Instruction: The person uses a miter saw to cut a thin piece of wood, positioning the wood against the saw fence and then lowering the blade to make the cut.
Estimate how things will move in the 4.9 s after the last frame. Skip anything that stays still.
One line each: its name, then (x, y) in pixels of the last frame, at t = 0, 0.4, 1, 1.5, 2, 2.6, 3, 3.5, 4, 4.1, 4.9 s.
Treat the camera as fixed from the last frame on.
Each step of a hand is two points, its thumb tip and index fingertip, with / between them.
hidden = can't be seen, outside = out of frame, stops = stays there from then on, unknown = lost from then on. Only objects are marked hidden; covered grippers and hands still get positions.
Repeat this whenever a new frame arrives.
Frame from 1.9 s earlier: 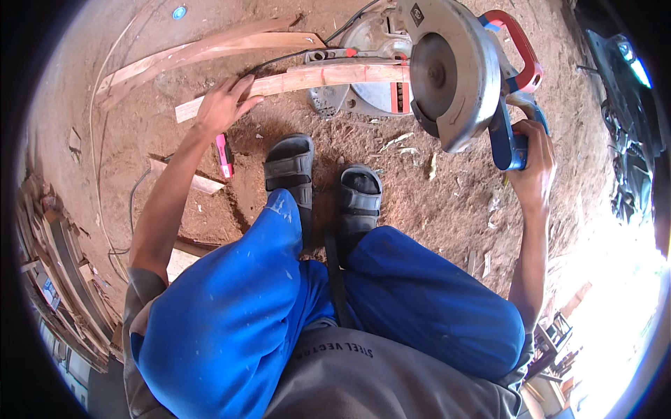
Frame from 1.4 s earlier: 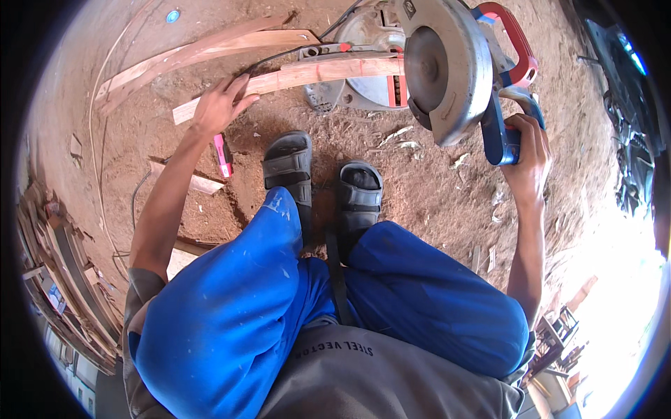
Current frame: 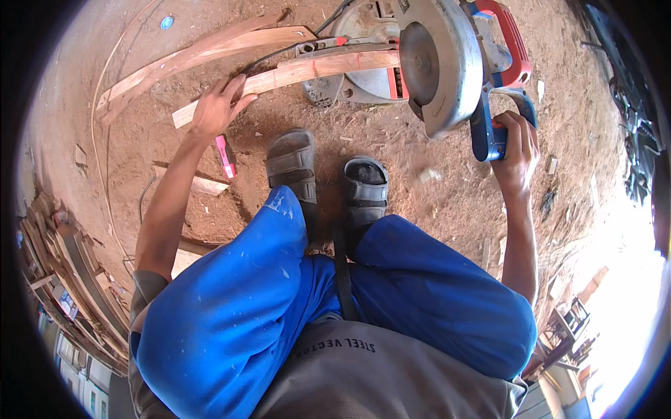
right hand: (494, 127)/(502, 116) (491, 128)/(500, 116) (489, 130)/(496, 117) (486, 127)/(493, 120) (484, 128)/(491, 118) stops

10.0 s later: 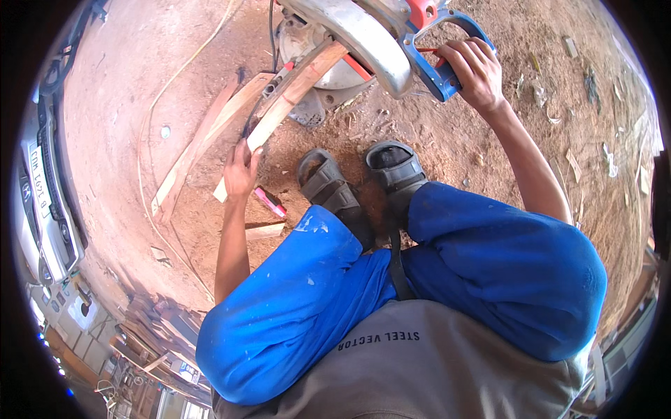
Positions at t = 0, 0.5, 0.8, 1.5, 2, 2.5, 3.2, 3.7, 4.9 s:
miter saw with blue handle: (370, 34) (368, 31) (366, 33) (365, 25) (362, 20) (350, 9) outside outside outside
long wood strip with red marks: (272, 117) (270, 116) (270, 120) (273, 121) (272, 121) (276, 122) (280, 123) (283, 120) (332, 150)
left hand: (259, 150)/(244, 139) (258, 150)/(244, 139) (258, 150)/(242, 139) (262, 149)/(246, 139) (263, 150)/(246, 139) (267, 153)/(250, 143) (273, 150)/(255, 141) (273, 150)/(257, 140) (320, 171)/(302, 156)
right hand: (447, 64)/(441, 46) (445, 66)/(440, 48) (446, 66)/(441, 48) (452, 63)/(444, 44) (455, 54)/(447, 28) (456, 28)/(443, 0) (437, 10)/outside (418, 13)/outside outside

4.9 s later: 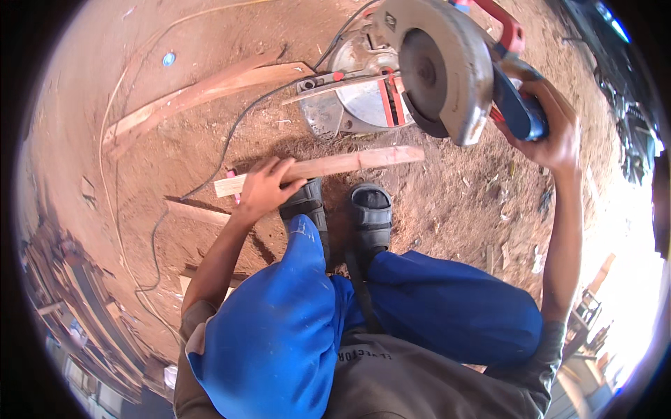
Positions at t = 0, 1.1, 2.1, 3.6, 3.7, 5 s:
miter saw with blue handle: (453, 69) (451, 74) (457, 69) (461, 68) (467, 74) (453, 70)
long wood strip with red marks: (320, 167) (350, 168) stops
small wood offcut: hidden hidden hidden (418, 104) (415, 139) (304, 161)
left hand: (304, 182)/(292, 159) (350, 134)/(350, 129) (483, 98)/(522, 76) (489, 108)/(525, 81) (496, 116)/(528, 82) (288, 161)/(283, 145)
right hand: (508, 118)/(524, 89) (509, 124)/(525, 91) (525, 116)/(555, 124) (422, 121)/(432, 111) (415, 152)/(423, 141) (319, 176)/(328, 156)

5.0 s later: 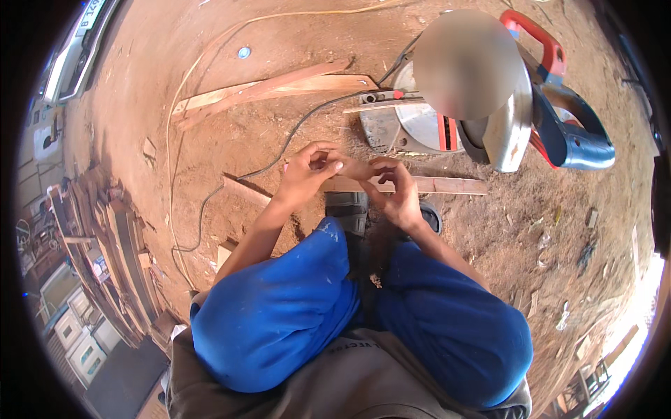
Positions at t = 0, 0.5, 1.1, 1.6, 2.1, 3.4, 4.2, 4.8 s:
long wood strip with red marks: (404, 185) (393, 184) (395, 184) (392, 179) (359, 143) (365, 120) stops
small wood offcut: (354, 168) (299, 115) (276, 112) stops
left hand: (341, 165)/(339, 150) (279, 120)/(281, 115) (371, 191)/(373, 169) (376, 193)/(380, 170) (339, 156)/(340, 135) (404, 156)/(411, 128) (400, 151)/(408, 121) (400, 149)/(408, 122)
right hand: (367, 184)/(378, 168) (416, 194)/(417, 189) (451, 195)/(456, 190) (462, 189)/(455, 193) (471, 173)/(471, 169) (456, 138)/(463, 121) (567, 166)/(605, 136) (573, 132)/(586, 104)

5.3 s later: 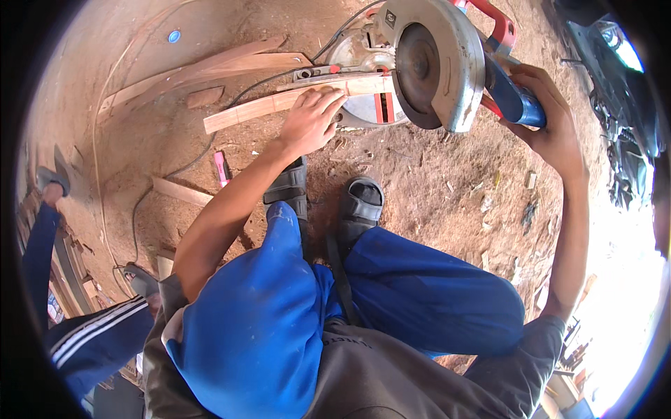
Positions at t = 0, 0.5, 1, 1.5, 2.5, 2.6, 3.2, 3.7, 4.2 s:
miter saw with blue handle: (449, 63) (453, 68) (449, 74) (449, 75) (444, 84) (442, 84) (437, 86) (435, 90) (432, 94)
right hand: (514, 117)/(516, 76) (524, 112)/(520, 82) (523, 124)/(516, 94) (525, 128)/(518, 97) (501, 137)/(506, 120) (497, 141)/(502, 124) (488, 145)/(495, 128) (478, 150)/(486, 134) (473, 151)/(479, 136)

